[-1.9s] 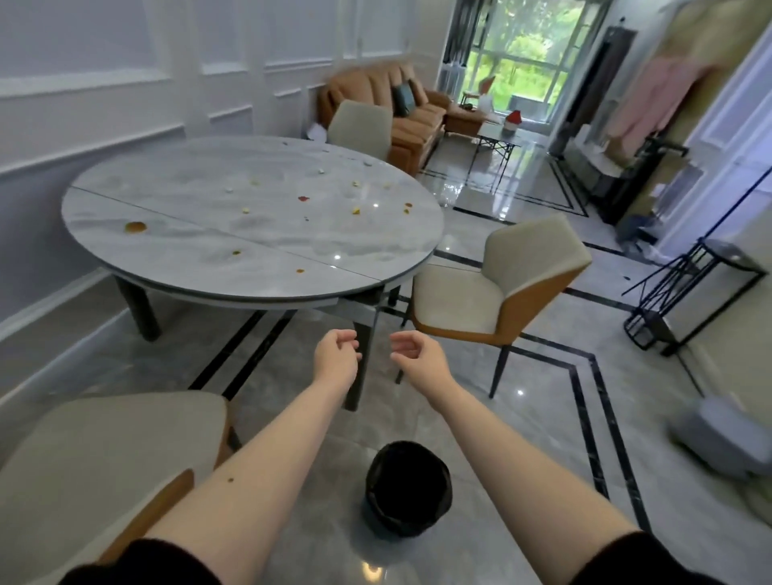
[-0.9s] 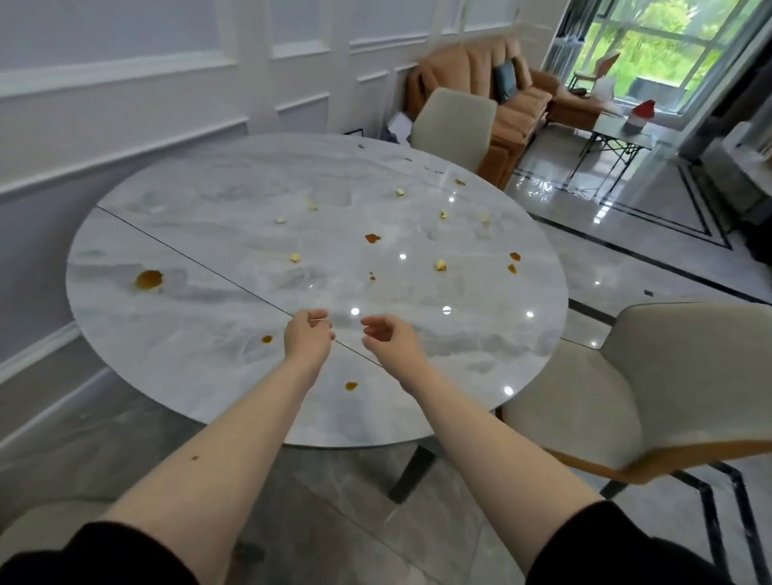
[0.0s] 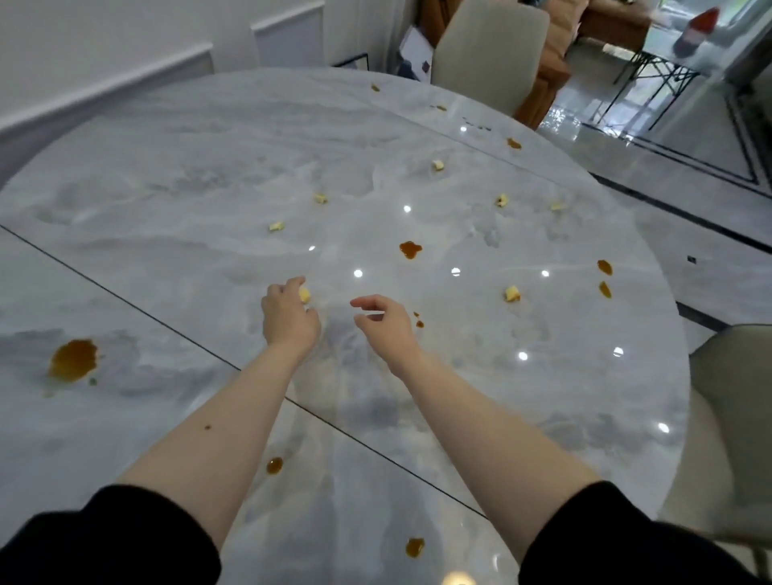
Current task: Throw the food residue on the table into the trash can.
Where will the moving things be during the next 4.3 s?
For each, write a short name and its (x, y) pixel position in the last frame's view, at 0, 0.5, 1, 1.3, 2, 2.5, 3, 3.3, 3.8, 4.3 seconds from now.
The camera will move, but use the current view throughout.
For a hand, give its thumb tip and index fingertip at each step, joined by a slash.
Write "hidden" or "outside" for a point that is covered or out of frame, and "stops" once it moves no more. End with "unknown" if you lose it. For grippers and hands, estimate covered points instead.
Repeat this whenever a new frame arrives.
yellow food scrap: (304, 293) (354, 293) (401, 292) (432, 301) (472, 325) (638, 497) outside outside hidden hidden
yellow food scrap: (513, 293) (513, 293) (513, 293) (510, 293) (522, 317) (689, 505) outside outside hidden hidden
left hand: (308, 308)/(299, 278) (304, 297)/(309, 289) (408, 291)/(407, 282) (444, 299)/(441, 291) (489, 325)/(484, 317) (669, 519)/(658, 500) outside outside outside (576, 497)/(585, 492)
right hand: (361, 316)/(353, 302) (368, 297)/(362, 284) (480, 295)/(474, 281) (520, 298)/(516, 279) (532, 324)/(525, 309) (704, 520)/(706, 505) outside outside outside (630, 529)/(616, 502)

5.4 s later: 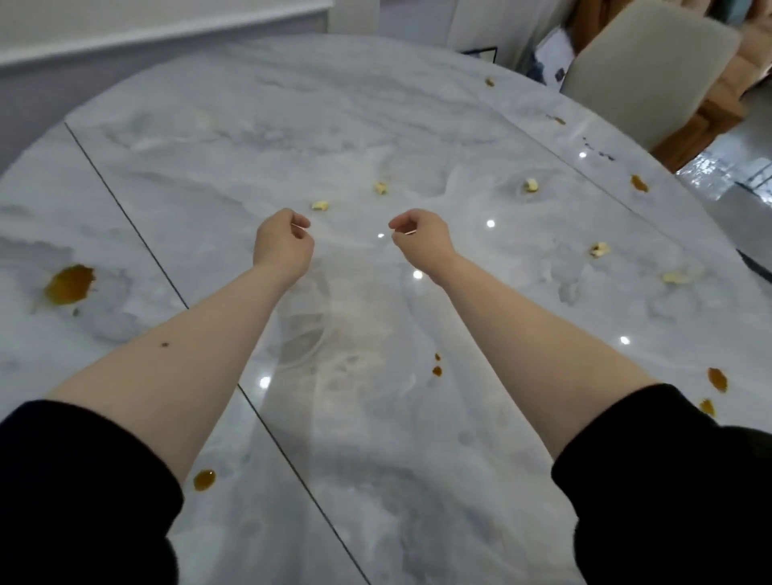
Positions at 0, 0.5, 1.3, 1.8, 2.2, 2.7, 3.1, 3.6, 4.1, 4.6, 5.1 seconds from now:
yellow food scrap: (320, 205) hidden hidden hidden outside outside outside hidden hidden hidden hidden
yellow food scrap: (381, 187) (377, 187) (421, 229) (565, 582) outside outside outside hidden hidden hidden hidden
left hand: (302, 234)/(308, 227) (324, 207)/(329, 186) (352, 239)/(365, 239) (501, 554)/(513, 578) outside outside outside outside unknown
right hand: (403, 233)/(390, 226) (383, 194)/(376, 167) (416, 230)/(401, 225) (557, 581)/(557, 574) outside outside outside outside unknown

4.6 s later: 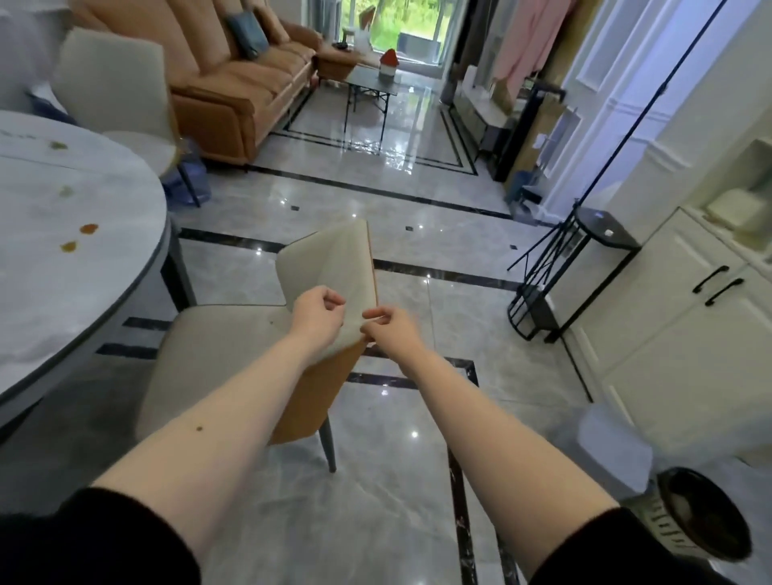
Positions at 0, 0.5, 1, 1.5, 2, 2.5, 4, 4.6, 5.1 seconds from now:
yellow food scrap: (66, 191) (66, 191) (66, 191) (66, 191) (66, 191) (59, 189) outside outside outside
left hand: (340, 305)/(341, 303) (356, 214)/(360, 212) (293, 184)/(296, 184) (205, 159)/(204, 159) (159, 131)/(155, 132) (73, 159)/(61, 167) outside outside outside
right hand: (366, 324)/(364, 316) (382, 220)/(376, 218) (320, 173)/(313, 173) (227, 143)/(221, 144) (174, 115)/(165, 116) (72, 123)/(65, 126) outside outside outside

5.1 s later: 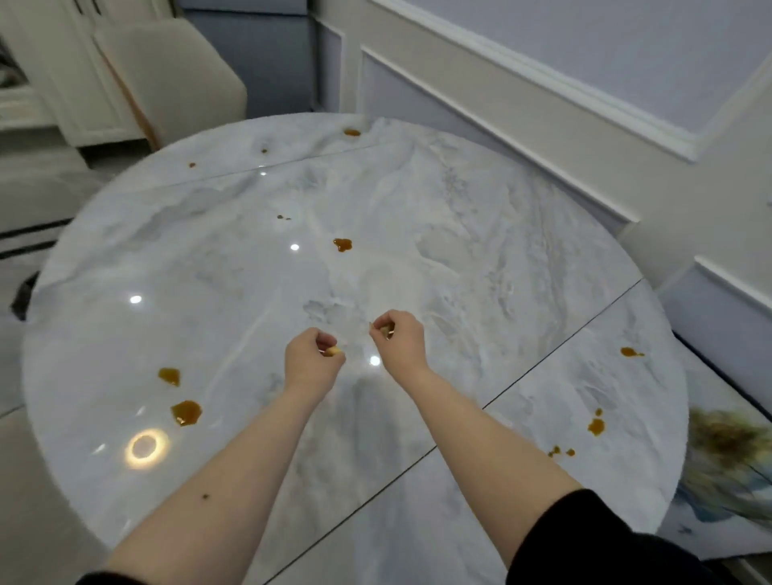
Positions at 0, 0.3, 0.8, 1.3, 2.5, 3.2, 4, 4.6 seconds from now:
yellow food scrap: (387, 329) (191, 411) hidden hidden hidden outside hidden hidden
yellow food scrap: (330, 350) (120, 426) hidden hidden hidden hidden hidden hidden
yellow food scrap: (333, 351) (147, 411) outside hidden outside outside hidden hidden
left hand: (337, 353)/(336, 346) (134, 425)/(122, 416) unknown
right hand: (374, 329)/(373, 332) (170, 378)/(173, 383) unknown

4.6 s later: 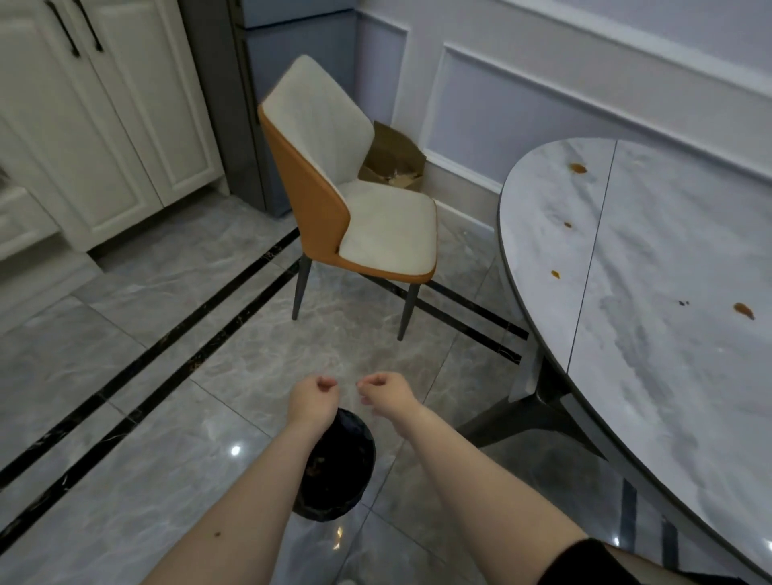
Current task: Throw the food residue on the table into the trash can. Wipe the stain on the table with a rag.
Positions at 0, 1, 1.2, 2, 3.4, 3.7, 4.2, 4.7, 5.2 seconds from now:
mauve-brown rag: outside outside outside outside outside outside outside (249, 70) (180, 290)
left hand: (334, 387)/(336, 386) outside outside/(8, 50) outside outside outside outside (267, 54)/(286, 64) (204, 274)/(200, 299)
right hand: (360, 386)/(358, 390) (15, 72)/(7, 67) (26, 41)/(17, 36) outside outside outside outside (248, 49)/(255, 52) (172, 287)/(205, 283)

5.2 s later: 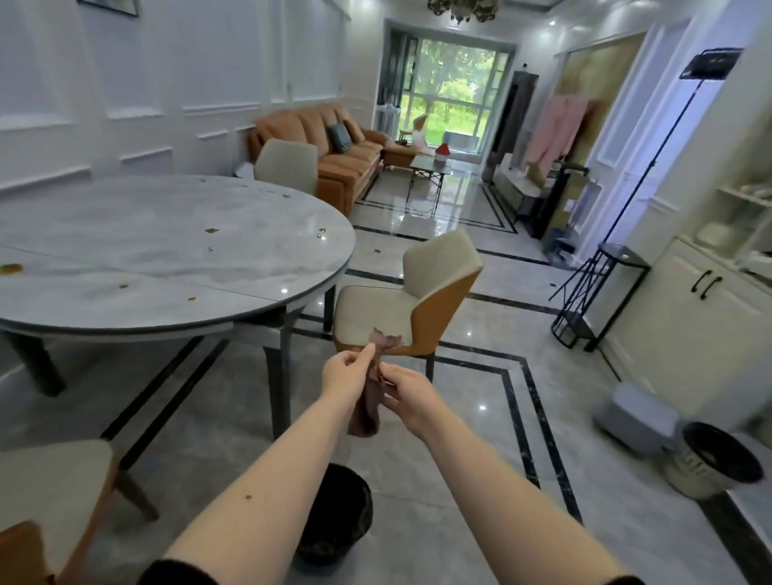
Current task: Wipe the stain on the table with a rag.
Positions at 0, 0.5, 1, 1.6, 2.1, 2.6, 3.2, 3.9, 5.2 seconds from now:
mauve-brown rag: (369, 386) (467, 319) (551, 286) (523, 232) (476, 203) (436, 193) (390, 178) (343, 163) (252, 157)
left hand: (373, 346)/(375, 363) (449, 292)/(453, 303) (551, 250)/(553, 252) (518, 205)/(521, 208) (469, 193)/(466, 190) (422, 174)/(423, 175) (383, 178)/(385, 179) (341, 162)/(337, 163) (245, 153)/(238, 151)
right hand: (379, 367)/(365, 367) (486, 319)/(478, 318) (564, 279)/(567, 278) (527, 223)/(523, 226) (483, 188)/(481, 193) (436, 174)/(433, 180) (388, 164)/(390, 166) (341, 147)/(339, 152) (249, 148)/(252, 148)

